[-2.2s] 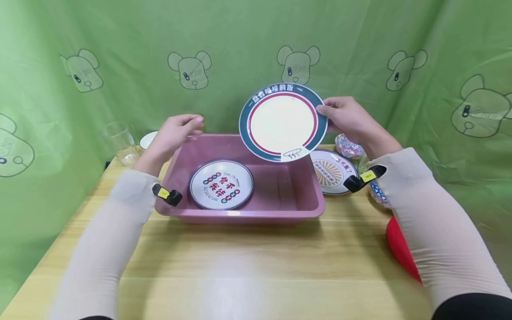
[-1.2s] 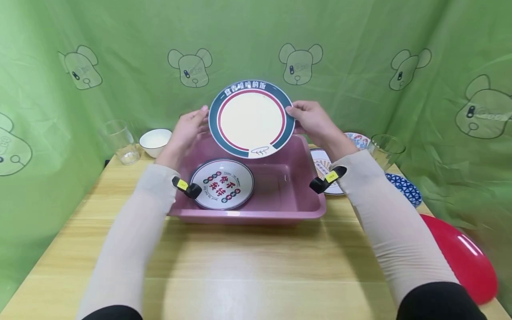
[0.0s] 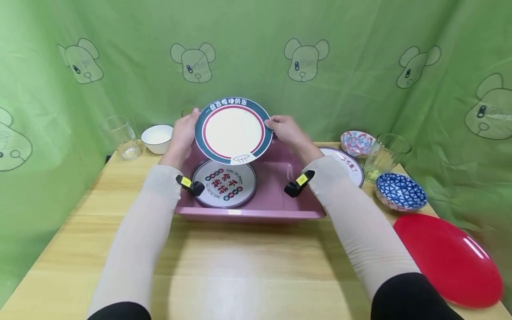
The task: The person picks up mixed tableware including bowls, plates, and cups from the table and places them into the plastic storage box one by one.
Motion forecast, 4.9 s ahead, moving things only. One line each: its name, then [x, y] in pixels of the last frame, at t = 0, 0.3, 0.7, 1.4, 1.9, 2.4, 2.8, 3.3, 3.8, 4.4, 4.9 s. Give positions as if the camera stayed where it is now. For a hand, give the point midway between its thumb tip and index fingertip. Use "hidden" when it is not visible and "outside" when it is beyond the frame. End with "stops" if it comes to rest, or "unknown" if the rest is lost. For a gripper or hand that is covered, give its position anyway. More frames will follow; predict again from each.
teal-rimmed plate with red ring: [234, 131] [231, 137] [229, 144] [227, 153] [225, 162] [226, 168] [225, 173] [225, 176] [226, 176] [226, 178] [225, 181]
left hand: [214, 112] [215, 120] [214, 128] [214, 135] [213, 145] [211, 148] [213, 155] [214, 159] stops
right hand: [277, 124] [274, 131] [271, 137] [269, 145] [266, 155] [267, 162] [266, 167] [266, 170] [266, 171] [266, 174] [266, 176]

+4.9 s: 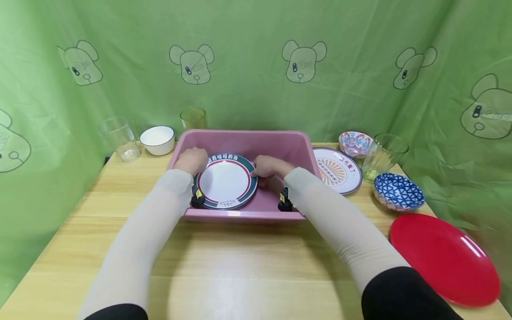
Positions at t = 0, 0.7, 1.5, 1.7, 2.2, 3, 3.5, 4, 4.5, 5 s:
left hand: [215, 163] [215, 163] [217, 156] [218, 153] [218, 140] [192, 142] [184, 151] [189, 158] stops
right hand: [265, 176] [265, 176] [265, 168] [265, 163] [274, 143] [313, 133] [335, 136] [347, 145] [356, 153] [361, 160]

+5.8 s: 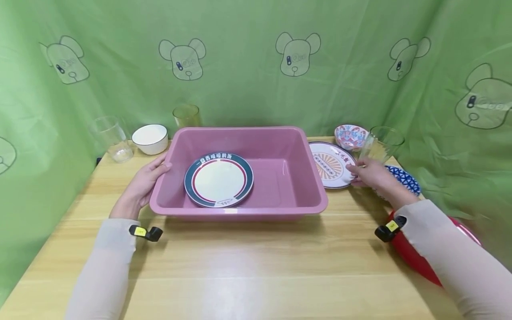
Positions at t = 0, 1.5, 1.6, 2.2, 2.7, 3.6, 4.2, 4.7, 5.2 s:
white plate with orange sunburst pattern: [328, 165] [325, 169] [326, 170] [326, 167] [328, 165] [345, 157] [357, 129] [357, 110] [335, 104]
pink plastic storage box: [239, 172] [239, 172] [239, 172] [239, 172] [239, 172] [241, 175] [247, 177] [252, 180] [254, 180]
left hand: [186, 156] [186, 157] [186, 156] [186, 157] [186, 157] [188, 158] [192, 162] [196, 163] [188, 153]
right hand: [359, 167] [357, 180] [357, 180] [357, 172] [362, 160] [381, 142] [394, 118] [394, 101] [377, 95]

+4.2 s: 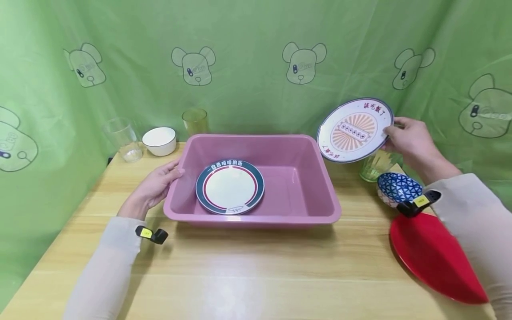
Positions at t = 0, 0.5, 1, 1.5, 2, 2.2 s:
white plate with orange sunburst pattern: [354, 131] [355, 114] [336, 108] [317, 108] [297, 109] hidden
left hand: [199, 163] [203, 165] [195, 154] [202, 140] [213, 129] unknown
right hand: [397, 125] [397, 109] [380, 102] [360, 102] [339, 104] unknown

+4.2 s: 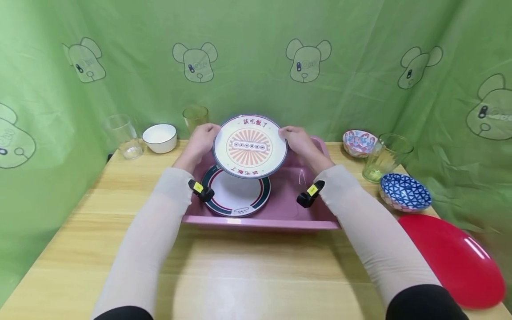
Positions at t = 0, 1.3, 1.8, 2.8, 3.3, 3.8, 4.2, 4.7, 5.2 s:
white plate with orange sunburst pattern: [250, 147] [243, 165] [240, 170] [238, 178] [237, 178] [237, 179] [237, 181] stops
left hand: [233, 128] [230, 145] [228, 151] [225, 154] [225, 156] stops
right hand: [291, 132] [281, 150] [279, 158] [277, 169] [277, 170] [276, 169] [277, 171] [277, 176] [277, 178]

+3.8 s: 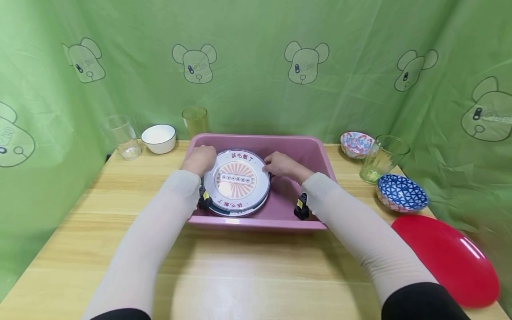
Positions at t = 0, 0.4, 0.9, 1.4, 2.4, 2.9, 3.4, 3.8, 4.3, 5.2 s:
left hand: [225, 157] [225, 157] [225, 159] [225, 160] [228, 163] [232, 148] [220, 147] [208, 148] [203, 159] [202, 163]
right hand: [275, 170] [275, 172] [275, 176] [275, 179] [278, 169] [294, 149] [319, 141] [337, 146] [356, 154] [381, 173]

